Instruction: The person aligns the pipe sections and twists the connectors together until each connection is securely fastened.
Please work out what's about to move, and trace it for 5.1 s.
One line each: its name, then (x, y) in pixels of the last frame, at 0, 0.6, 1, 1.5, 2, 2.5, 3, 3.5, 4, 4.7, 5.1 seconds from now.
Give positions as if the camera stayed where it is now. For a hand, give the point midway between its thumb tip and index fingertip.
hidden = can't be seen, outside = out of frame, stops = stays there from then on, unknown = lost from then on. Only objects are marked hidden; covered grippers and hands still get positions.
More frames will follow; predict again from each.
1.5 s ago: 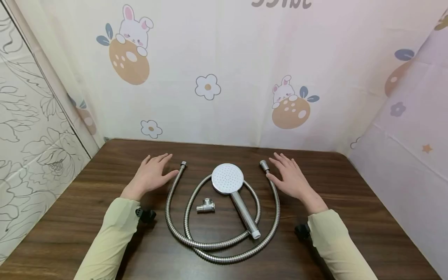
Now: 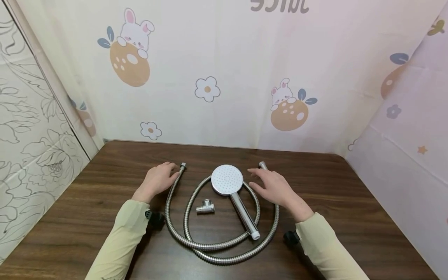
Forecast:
chrome T-shaped valve connector: (206, 208) (206, 208) (206, 208) (206, 208) (206, 208) (206, 208) (205, 208) (208, 206) (208, 203) (211, 194) (212, 189)
right hand: (256, 178) (246, 182) (240, 182) (229, 187) (219, 194) (214, 206) (214, 208) (217, 205) (215, 201) (216, 193) (216, 187)

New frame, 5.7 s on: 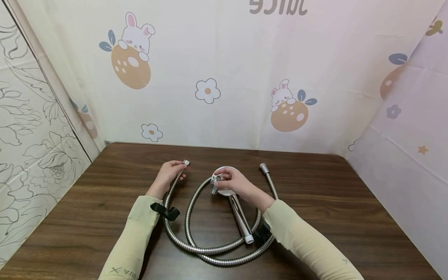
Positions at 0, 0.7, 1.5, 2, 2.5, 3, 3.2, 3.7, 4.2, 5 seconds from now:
flexible metal shower hose: (209, 251) (208, 256) (208, 259) (209, 259) (209, 259) (210, 260) stops
chrome T-shaped valve connector: (216, 183) (218, 174) (219, 168) (217, 164) (218, 162) (217, 161) (216, 159) (213, 156) (210, 154) (208, 153)
left hand: (191, 165) (195, 167) (199, 167) (200, 166) (203, 166) (205, 167) (206, 166) (206, 165) stops
right hand: (221, 180) (223, 172) (224, 166) (223, 162) (224, 160) (224, 158) (223, 156) (221, 153) (218, 151) (215, 151)

